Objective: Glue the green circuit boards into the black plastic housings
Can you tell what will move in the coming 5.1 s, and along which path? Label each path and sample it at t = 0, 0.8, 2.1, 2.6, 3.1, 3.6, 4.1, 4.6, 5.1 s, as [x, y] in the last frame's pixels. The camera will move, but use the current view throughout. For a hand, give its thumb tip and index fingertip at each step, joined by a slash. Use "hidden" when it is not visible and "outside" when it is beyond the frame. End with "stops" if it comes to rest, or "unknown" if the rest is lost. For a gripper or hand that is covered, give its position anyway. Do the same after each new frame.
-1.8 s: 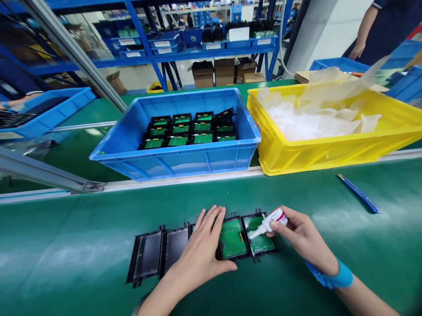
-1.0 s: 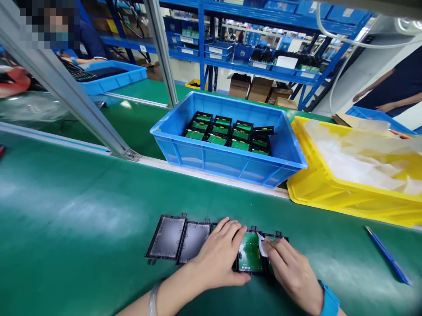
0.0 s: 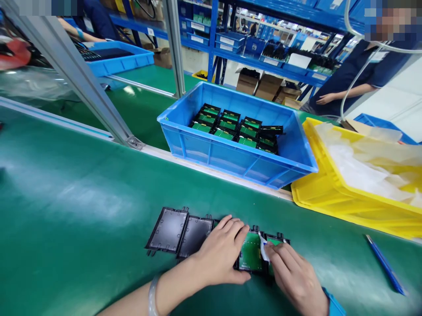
white glue tube: [265, 248] [275, 240] [255, 258] [257, 254] [256, 256] [296, 236] [255, 233] [236, 239] [235, 239]
black housing with green board: [278, 251] [278, 251] [278, 251] [278, 251] [278, 251] [286, 261] [283, 257] [278, 253] [278, 253]
left hand: [250, 279]/[251, 229] [250, 281]/[251, 229] [242, 278]/[253, 229] [242, 277]/[252, 229] [242, 277]/[252, 228] [241, 285]/[250, 216] [214, 271]/[225, 222] [215, 274]/[221, 223] [217, 272]/[221, 222]
right hand: [274, 260]/[262, 251] [280, 244]/[276, 243] [256, 255]/[256, 264] [256, 252]/[257, 260] [257, 252]/[255, 259] [300, 233]/[293, 241] [257, 235]/[254, 235] [244, 248]/[233, 242] [243, 246]/[234, 240]

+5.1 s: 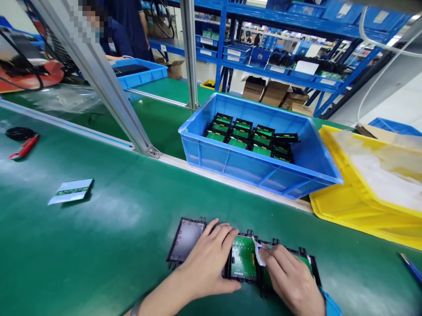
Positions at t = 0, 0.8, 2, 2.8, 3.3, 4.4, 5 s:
white glue tube: [260, 254] [264, 248] [247, 265] [248, 261] [243, 269] [346, 286] [365, 261]
black plastic housing: [187, 241] [187, 241] [187, 241] [187, 241] [187, 241] [191, 241] [217, 239]
black plastic housing: hidden hidden hidden hidden hidden [219, 252] [244, 247]
black housing with green board: [244, 258] [244, 258] [244, 258] [244, 258] [244, 258] [242, 256] [266, 251]
black housing with green board: [270, 266] [270, 266] [270, 266] [270, 266] [270, 266] [266, 262] [288, 257]
black housing with green board: [305, 268] [305, 268] [305, 268] [305, 268] [305, 268] [323, 283] [337, 264]
left hand: [241, 289]/[242, 234] [241, 290]/[242, 234] [235, 290]/[241, 233] [235, 288]/[242, 232] [236, 285]/[242, 233] [203, 278]/[209, 222] [229, 272]/[234, 218]
right hand: [270, 262]/[258, 255] [271, 253]/[264, 253] [244, 262]/[248, 273] [246, 258]/[250, 268] [250, 265]/[246, 276] [357, 289]/[341, 279] [373, 262]/[360, 255]

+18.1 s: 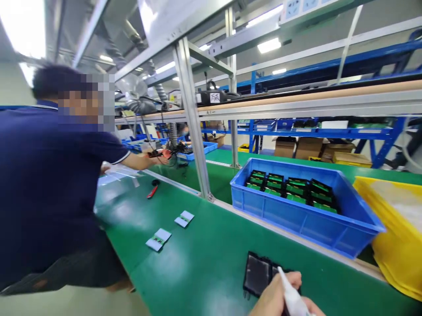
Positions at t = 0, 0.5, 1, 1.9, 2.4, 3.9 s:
white glue tube: hidden hidden [379, 298] [388, 301] stops
green circuit board with pale backing: [184, 219] [183, 221] [208, 231] [315, 273] [291, 255] [285, 262]
left hand: outside/[298, 281] [184, 224]/[175, 211] unknown

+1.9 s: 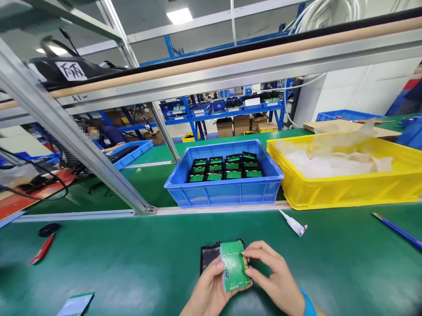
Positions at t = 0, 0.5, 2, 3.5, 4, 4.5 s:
black plastic housing: [236, 248] [236, 248] [232, 258] [224, 254] [241, 266] [261, 254]
green circuit board with pale backing: [235, 266] [221, 249] [224, 250] [220, 251] [240, 267] [262, 252]
green circuit board with pale backing: [76, 305] [76, 305] [76, 305] [76, 305] [72, 313] [198, 261]
left hand: [225, 262]/[236, 251] [210, 245]/[221, 236] [232, 291]/[234, 256] [230, 273]/[228, 250] [86, 308]/[60, 295] [183, 253]/[196, 242]
right hand: [247, 268]/[242, 256] [242, 257]/[237, 250] [243, 257]/[241, 258] [241, 261]/[239, 261] [263, 276]/[245, 247] unknown

